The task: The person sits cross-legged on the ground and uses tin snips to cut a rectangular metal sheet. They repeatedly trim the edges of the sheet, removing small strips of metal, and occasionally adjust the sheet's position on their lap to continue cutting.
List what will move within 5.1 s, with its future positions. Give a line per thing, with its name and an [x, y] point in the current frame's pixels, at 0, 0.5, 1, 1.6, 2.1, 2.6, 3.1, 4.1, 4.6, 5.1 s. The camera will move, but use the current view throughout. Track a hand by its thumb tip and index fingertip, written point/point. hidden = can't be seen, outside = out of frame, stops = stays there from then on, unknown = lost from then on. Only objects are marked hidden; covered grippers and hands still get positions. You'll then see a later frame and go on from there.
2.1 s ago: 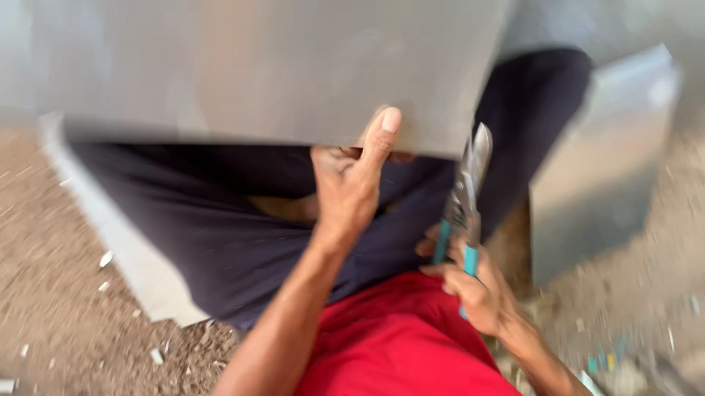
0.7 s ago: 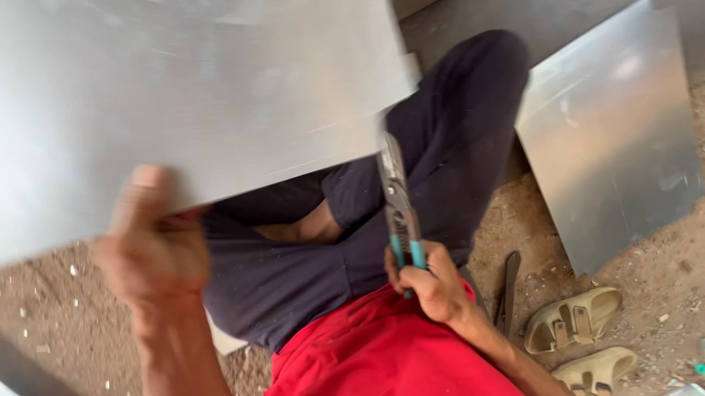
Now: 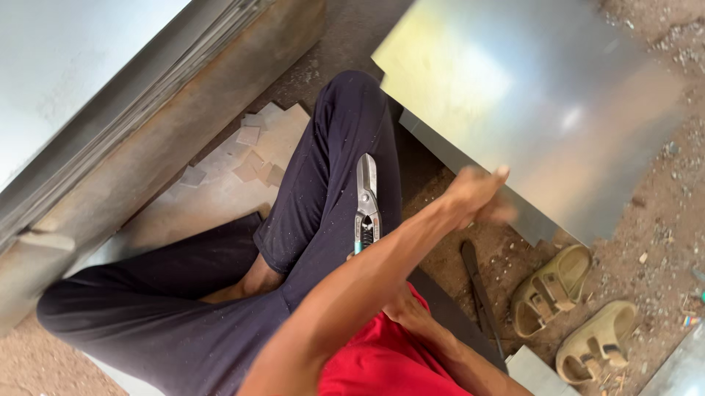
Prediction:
tin snips with teal handles: [367, 207] [354, 198] [274, 233] [225, 250] [227, 230] [265, 227] [281, 193] [295, 189] [250, 248] [223, 238]
rectangular metal sheet: [529, 105] [497, 106] stops
rectangular metal sheet: [66, 61] [66, 61] [105, 101] [129, 116] [135, 123] [142, 125] [133, 213] [44, 225] [151, 125] [156, 133]
left hand: [520, 166]/[511, 186] [28, 116]/outside [55, 266]/[71, 251] [109, 255]/[119, 245] [109, 262]/[119, 249] [30, 223]/[85, 226] [210, 171]/[219, 156] [123, 214]/[120, 195] [98, 268]/[107, 254] [108, 259]/[123, 248]
right hand: [363, 276]/[363, 271] [358, 258]/[346, 251] [306, 284]/[300, 278] [246, 317]/[238, 278] [253, 294]/[253, 272] [290, 271]/[291, 260] [291, 261]/[276, 230] [314, 238]/[314, 236] [283, 305]/[274, 285] [250, 296]/[245, 276]

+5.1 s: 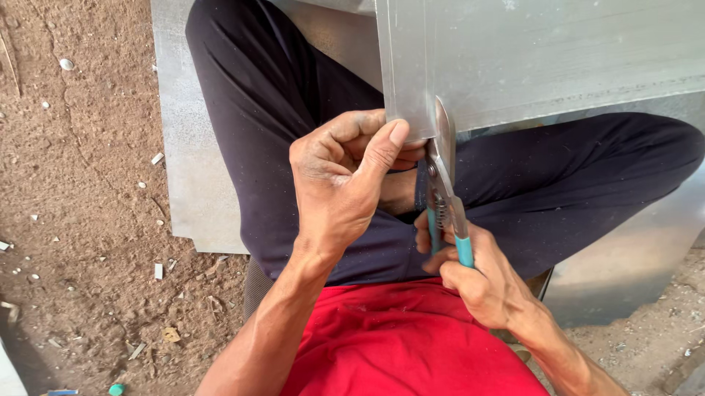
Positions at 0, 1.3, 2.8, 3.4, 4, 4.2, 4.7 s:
tin snips with teal handles: [444, 185] [523, 210] [451, 210] [452, 174] [487, 211] [527, 219] [524, 194]
rectangular metal sheet: [551, 49] [427, 42] [570, 24] [557, 37] [457, 28] [369, 39] [388, 58]
left hand: [394, 128]/[400, 123] [546, 162]/[541, 145] [389, 119]/[392, 106] [391, 129]/[397, 116] [431, 82]/[436, 125] [516, 139]/[513, 127] [526, 142]/[518, 126]
right hand: [448, 270]/[421, 231] [493, 276]/[480, 231] [445, 283]/[422, 253] [449, 255]/[432, 228] [496, 276]/[465, 232] [487, 280]/[474, 234] [496, 262]/[482, 225]

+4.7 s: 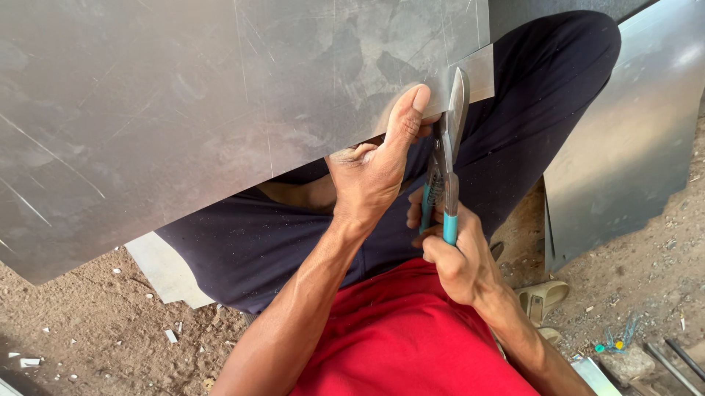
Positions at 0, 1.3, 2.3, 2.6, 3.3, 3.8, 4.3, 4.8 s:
tin snips with teal handles: [446, 163] [348, 201] [378, 196] [465, 195] [451, 177] [458, 196] [430, 194] [434, 190]
rectangular metal sheet: [231, 93] [411, 4] [430, 28] [224, 66] [228, 52] [212, 36] outside [613, 129]
left hand: [411, 114]/[409, 96] [236, 174]/[239, 158] [186, 69]/[233, 105] [406, 129]/[407, 126] [440, 126]/[439, 115] [470, 130]/[450, 125] [277, 145]/[294, 143] [615, 192]/[604, 181]
right hand: [435, 244]/[417, 208] [373, 286]/[343, 246] [411, 265]/[389, 248] [434, 270]/[415, 228] [435, 251]/[417, 227] [471, 251]/[469, 241] [427, 271]/[415, 269] [417, 255]/[406, 252]

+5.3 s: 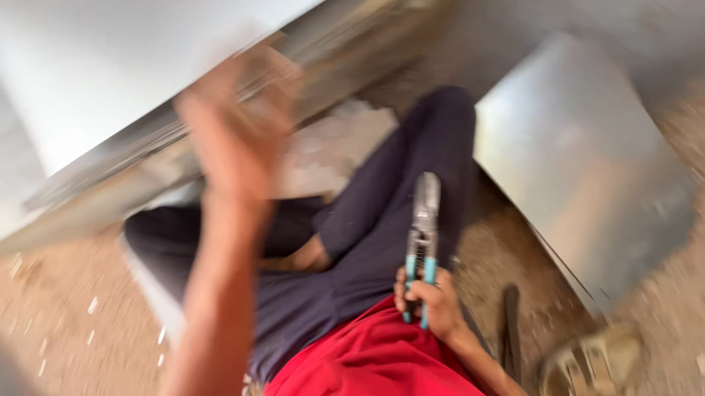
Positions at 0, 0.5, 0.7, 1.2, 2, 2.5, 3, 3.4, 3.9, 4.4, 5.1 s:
tin snips with teal handles: [423, 236] [370, 222] [358, 214] [301, 226] [302, 213] [377, 198] [358, 187] [371, 184] [379, 206] [293, 238] [295, 235]
rectangular metal sheet: [121, 49] [177, 39] [133, 76] [154, 130] [155, 149] [164, 185] [184, 176] [165, 176] [137, 178] [179, 158] [167, 162]
left hand: [277, 81]/[268, 54] [62, 161]/[71, 177] [73, 144]/[107, 152] [200, 204]/[210, 201] [175, 160]/[190, 181] [294, 160]/[306, 155] [315, 163]/[315, 149] [291, 154]/[297, 152] [77, 244]/[96, 220] [205, 226]/[209, 218] [190, 213]/[193, 212]
right hand: [412, 292]/[399, 283] [384, 279]/[379, 277] [374, 273]/[368, 274] [321, 289]/[305, 260] [317, 259]/[319, 259] [370, 264]/[358, 234] [362, 250]/[353, 228] [384, 223]/[391, 215] [386, 253]/[387, 253] [314, 298]/[296, 275] [311, 278]/[315, 280]

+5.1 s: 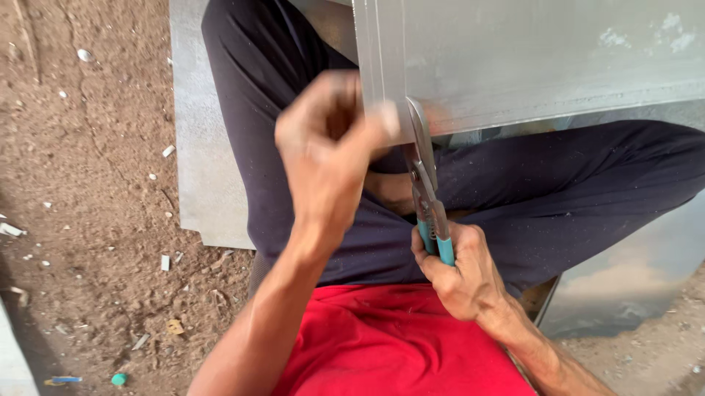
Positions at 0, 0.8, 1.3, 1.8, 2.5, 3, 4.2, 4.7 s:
tin snips with teal handles: [425, 187] [522, 204] [528, 197] [532, 189] [452, 195] [454, 169] [533, 171] [527, 165]
rectangular metal sheet: [540, 55] [450, 26] [514, 21] outside [588, 27] [543, 35] [385, 13] [391, 12]
left hand: [387, 108]/[379, 104] [560, 147]/[553, 134] [616, 137]/[600, 122] [543, 148]/[530, 135] [403, 116]/[406, 102] [403, 114]/[408, 107] [542, 111]/[533, 96] [551, 104]/[534, 88]
right hand: [431, 253]/[422, 250] [488, 269]/[476, 219] [495, 239]/[488, 243] [508, 255]/[499, 249] [455, 278]/[431, 235] [456, 249]/[432, 204] [503, 239]/[487, 196] [504, 223]/[493, 218]

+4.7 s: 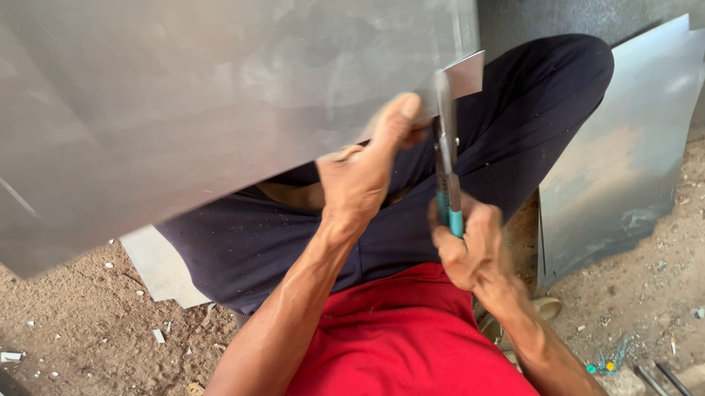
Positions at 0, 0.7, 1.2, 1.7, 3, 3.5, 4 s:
tin snips with teal handles: [447, 160] [412, 196] [326, 193] [332, 186] [465, 190] [431, 198] [442, 206]
rectangular metal sheet: [220, 93] [224, 101] [321, 64] [304, 64] [302, 52] [256, 45] [668, 177]
small square metal offcut: hidden hidden hidden hidden [485, 122] [457, 137] [457, 137]
left hand: [405, 110]/[399, 95] [27, 209]/[29, 194] [224, 165]/[234, 155] [194, 141]/[212, 150] [465, 125]/[447, 113] [257, 116]/[255, 108] [637, 248]/[603, 232]
right hand: [443, 224]/[436, 221] [423, 261]/[417, 258] [349, 276]/[320, 230] [356, 251]/[355, 246] [457, 245]/[459, 243] [441, 271]/[432, 270] [415, 260]/[408, 247]

